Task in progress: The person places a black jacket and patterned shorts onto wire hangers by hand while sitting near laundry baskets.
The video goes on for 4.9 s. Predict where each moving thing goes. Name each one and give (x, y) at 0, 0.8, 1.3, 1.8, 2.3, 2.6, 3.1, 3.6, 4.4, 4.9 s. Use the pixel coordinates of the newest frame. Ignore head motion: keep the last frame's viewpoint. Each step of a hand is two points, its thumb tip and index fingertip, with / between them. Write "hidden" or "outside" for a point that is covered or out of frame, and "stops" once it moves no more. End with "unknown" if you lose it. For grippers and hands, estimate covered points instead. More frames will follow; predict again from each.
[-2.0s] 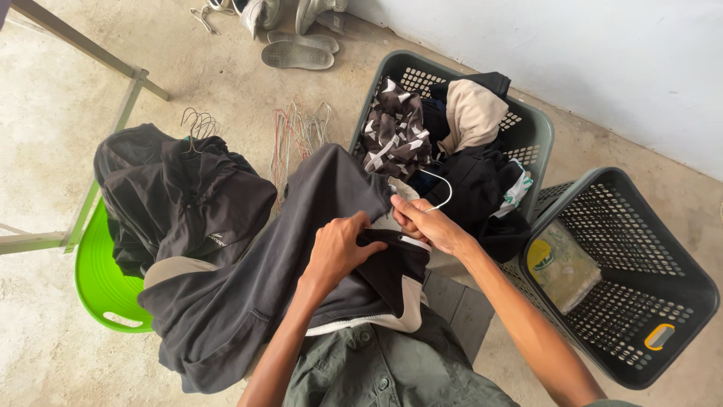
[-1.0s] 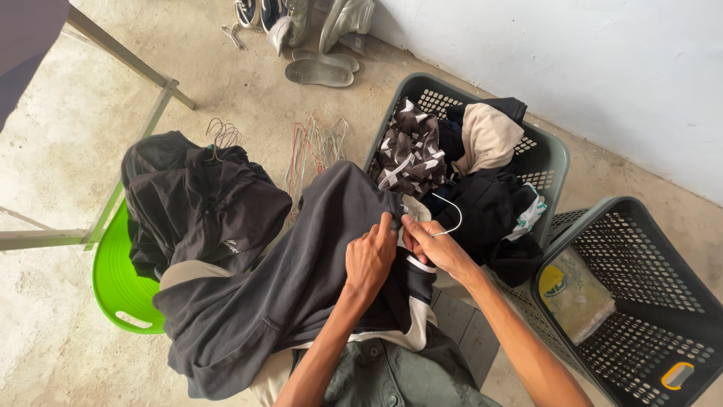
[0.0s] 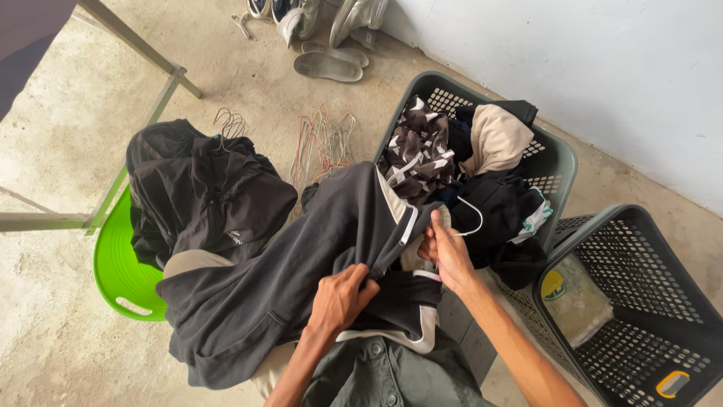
black jacket with beige trim: (307, 274) (315, 263) (309, 264) (233, 272) (28, 298) (107, 228) (131, 190) (144, 236) (103, 304) (182, 224)
wire hanger: (432, 234) (444, 231) (449, 236) (327, 203) (43, 203) (151, 161) (118, 153) (119, 209) (20, 276) (188, 166)
left hand: (374, 281)/(362, 279) (333, 272)/(306, 231) (263, 378)/(218, 283) outside/(117, 391) outside (86, 311)/(57, 308) (171, 243)/(134, 245) (88, 202)/(78, 191) (79, 330)/(111, 322) (168, 259)/(158, 262)
right hand: (438, 209)/(431, 234) (457, 208)/(449, 233) (461, 208)/(454, 234) (342, 151)/(344, 186) (55, 138)/(90, 179) (160, 114)/(176, 144) (134, 100)/(164, 141) (134, 169)/(158, 204) (27, 247)/(51, 282) (192, 143)/(202, 167)

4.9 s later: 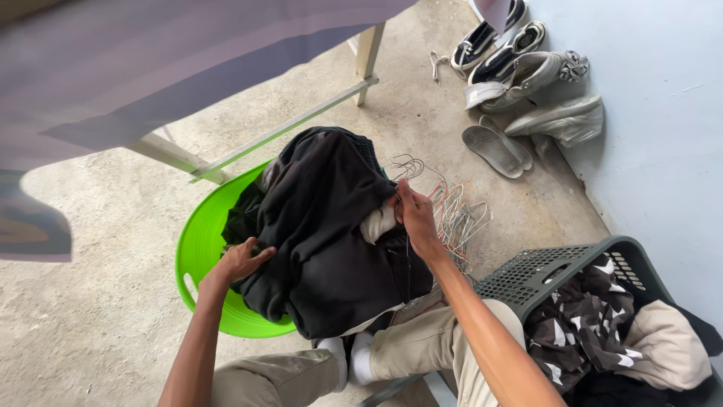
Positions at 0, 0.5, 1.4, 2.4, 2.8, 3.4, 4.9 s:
black jacket with beige trim: (322, 237) (337, 229) (351, 217) stops
wire hanger: (393, 209) (404, 200) (416, 194) stops
wire hanger: hidden hidden (449, 246) (449, 246) (445, 249) (526, 251) outside
left hand: (274, 251)/(256, 240) (346, 268)/(323, 247) (369, 259)/(359, 243) (365, 261)/(355, 243) (363, 262)/(352, 245) (454, 284)/(446, 232) outside
right hand: (403, 181)/(391, 207) (405, 189)/(402, 184) (459, 270)/(462, 272) (450, 269)/(453, 264) (457, 259)/(455, 258) (531, 276)/(526, 268) outside

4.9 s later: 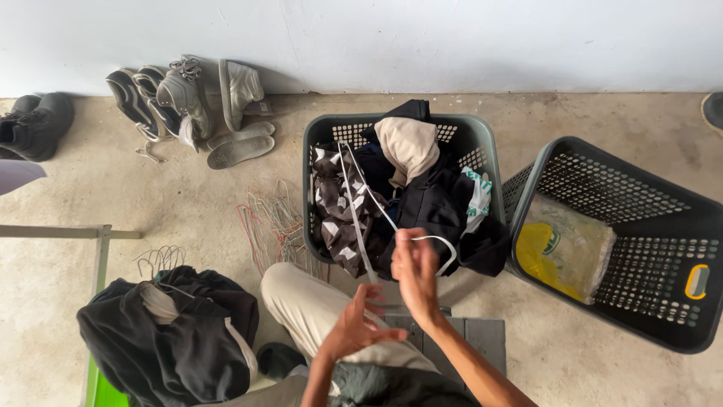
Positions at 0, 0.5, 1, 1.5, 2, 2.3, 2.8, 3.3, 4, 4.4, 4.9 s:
brown and white patterned shorts: (345, 209) (345, 209) (322, 214) (284, 331) (287, 305) (307, 276) (319, 262) (303, 254) (272, 255) (269, 255) (260, 261)
wire hanger: (373, 237) (464, 230) (449, 232) (379, 249) (358, 265) (389, 257) (396, 263) (408, 225) (392, 212) (317, 313) (313, 291)
left hand: (399, 335)/(380, 289) (375, 232)/(342, 188) (308, 239)/(314, 236) (252, 358)/(266, 349) (229, 344)/(240, 330) (254, 325)/(262, 310) (271, 332)/(278, 324) (211, 300)/(218, 291) (215, 255)/(230, 272) (212, 258)/(233, 284) (189, 282)/(195, 274)
right hand: (402, 236)/(395, 243) (479, 225)/(478, 233) (482, 220)/(468, 222) (366, 271)/(366, 249) (344, 289)/(353, 286) (387, 254)/(383, 264) (395, 246)/(385, 252) (391, 243)/(401, 249) (449, 256)/(422, 277) (326, 322)/(326, 325) (324, 293)/(332, 295)

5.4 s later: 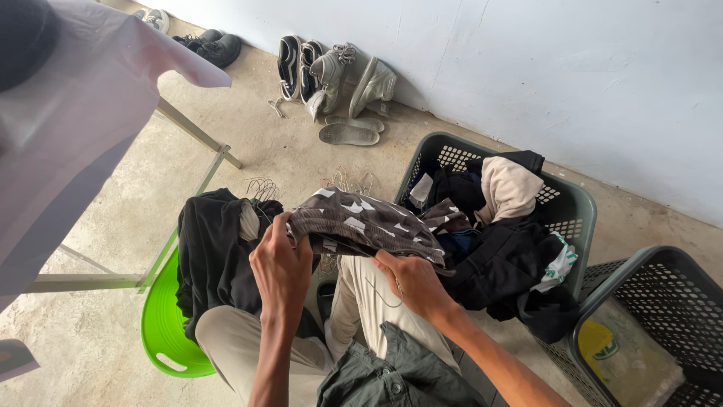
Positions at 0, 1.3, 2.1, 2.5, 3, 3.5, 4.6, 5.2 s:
brown and white patterned shorts: (364, 224) (360, 236) (362, 226) (369, 241) (343, 223) (304, 189) (316, 111) (332, 156)
wire hanger: (378, 258) (363, 265) (369, 259) (363, 264) (369, 234) (334, 160) (337, 48) (320, 71)
left hand: (299, 235)/(288, 218) (299, 238)/(284, 232) (318, 239)/(300, 218) (319, 221)/(302, 211) (289, 181)/(276, 180) (342, 214)/(321, 188) (241, 123)/(231, 107) (347, 225)/(325, 190)
right hand: (379, 264)/(383, 266) (367, 265)/(379, 280) (376, 251)/(384, 262) (361, 272)/(369, 278) (374, 239)/(377, 248) (341, 135)/(344, 168) (336, 8)/(338, 56) (331, 32)/(328, 81)

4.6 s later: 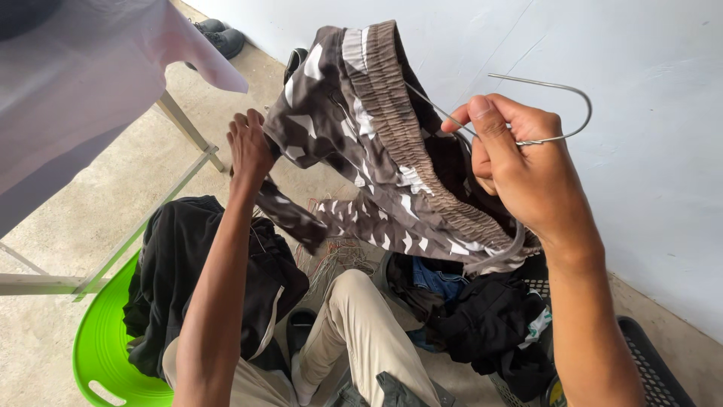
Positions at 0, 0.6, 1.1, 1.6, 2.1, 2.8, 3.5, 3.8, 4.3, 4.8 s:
brown and white patterned shorts: (367, 158) (368, 201) (413, 152) (437, 166) (408, 205) (117, 361) (166, 319) (163, 316) (126, 342) (176, 296)
wire hanger: (458, 136) (455, 128) (555, 28) (603, 105) (590, 149) (123, 322) (188, 283) (168, 280) (108, 311) (222, 237)
left hand: (264, 138)/(257, 120) (352, 263)/(332, 220) (383, 216)/(383, 210) (290, 225)/(272, 193) (190, 294)/(193, 274) outside (155, 363)/(115, 345) (120, 375)/(94, 365) (155, 341)/(121, 324) (253, 362)/(227, 338)
right hand: (477, 102)/(449, 139) (450, 115)/(421, 155) (531, 20)/(485, 65) (593, 80)/(581, 87) (587, 105)/(570, 112) (187, 281)/(175, 272) (202, 272)/(203, 267) (193, 265)/(192, 259) (139, 301)/(128, 299) (237, 224)/(256, 214)

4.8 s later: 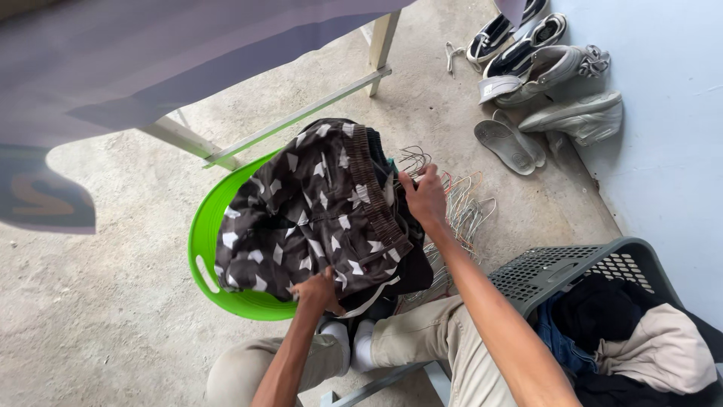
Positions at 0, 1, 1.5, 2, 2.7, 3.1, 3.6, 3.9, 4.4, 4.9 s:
brown and white patterned shorts: (311, 215) (325, 221) (335, 224) (323, 224) (346, 199) stops
wire hanger: (395, 187) (406, 183) (410, 183) (396, 181) stops
pale wire hanger: hidden hidden hidden hidden (442, 245) (442, 245) (444, 244) (442, 235) (440, 229) (446, 228)
left hand: (343, 311)/(324, 270) (282, 270)/(255, 247) (300, 281)/(259, 270) (282, 278)/(257, 283) (427, 269)/(432, 235) (420, 255)/(428, 235) (420, 255)/(429, 235) (418, 257)/(426, 236) (423, 255)/(430, 234) (450, 248)/(448, 227)
right hand: (402, 172)/(422, 171) (417, 168)/(424, 177) (421, 166)/(426, 176) (422, 183)/(433, 178) (442, 261)/(443, 262) (474, 256)/(474, 255) (463, 256)/(466, 253) (461, 241)/(459, 241) (463, 234)/(461, 232) (467, 232)/(465, 235)

